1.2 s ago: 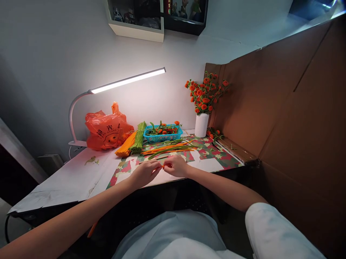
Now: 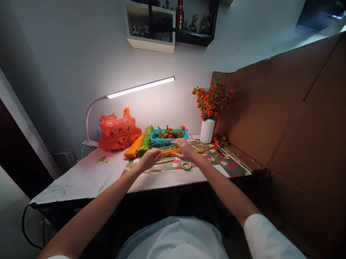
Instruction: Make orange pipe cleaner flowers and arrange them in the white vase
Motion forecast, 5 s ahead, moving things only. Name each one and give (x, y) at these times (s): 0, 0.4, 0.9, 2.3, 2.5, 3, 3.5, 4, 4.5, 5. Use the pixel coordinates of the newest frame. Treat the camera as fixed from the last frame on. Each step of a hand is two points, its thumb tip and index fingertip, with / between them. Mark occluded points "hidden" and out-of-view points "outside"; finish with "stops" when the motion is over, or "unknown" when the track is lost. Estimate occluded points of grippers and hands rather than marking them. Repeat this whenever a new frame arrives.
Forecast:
orange pipe cleaner: (169, 152) (164, 140) (155, 150) (160, 155) (160, 155) (160, 155) (161, 155) (161, 155) (158, 156) (156, 155)
left hand: (162, 154)/(160, 158) (150, 162)/(150, 162) (147, 152)/(145, 156) (152, 156)/(147, 160) (153, 157)/(148, 160) (152, 157)/(148, 162) (156, 160)/(151, 163) (152, 158)/(151, 163) stops
right hand: (174, 153)/(172, 144) (170, 150)/(168, 150) (163, 156)/(162, 159) (169, 151)/(168, 154) (169, 151)/(168, 153) (168, 151)/(167, 153) (168, 150)/(168, 153) (168, 150)/(168, 153) (161, 156)/(161, 154) (159, 155)/(156, 159)

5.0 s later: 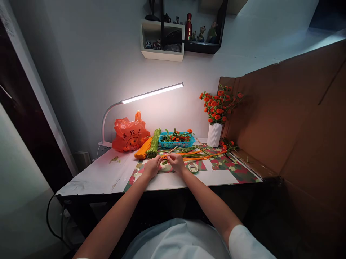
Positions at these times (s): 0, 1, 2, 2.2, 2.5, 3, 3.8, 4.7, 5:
left hand: (162, 158)/(160, 163) (165, 157)/(164, 164) (166, 160)/(164, 163) (166, 160)/(164, 162) (165, 159)/(164, 159) (165, 159)/(165, 161) stops

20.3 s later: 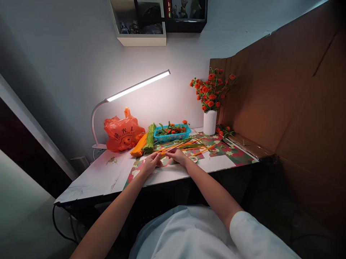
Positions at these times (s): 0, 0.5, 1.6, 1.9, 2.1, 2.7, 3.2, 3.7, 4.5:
orange pipe cleaner: (163, 153) (163, 154) (163, 153) (162, 152) (163, 153) (165, 159) (165, 149) (163, 145) (167, 149)
thin wooden stick: (174, 147) (172, 147) (172, 147) (171, 146) (171, 146) (175, 162) (173, 150) (171, 139) (177, 154)
left hand: (162, 154)/(162, 159) (167, 157)/(164, 157) (166, 156)/(163, 158) (162, 153)/(161, 159) (162, 153)/(160, 158) (166, 160)/(159, 166) (166, 150)/(160, 157) (163, 144)/(159, 151) (170, 154)/(162, 158)
right hand: (163, 154)/(164, 155) (163, 154)/(165, 157) (163, 154)/(165, 154) (163, 154)/(164, 156) (163, 154)/(164, 157) (168, 161)/(171, 161) (168, 149)/(169, 151) (164, 149)/(168, 152) (170, 154)/(171, 155)

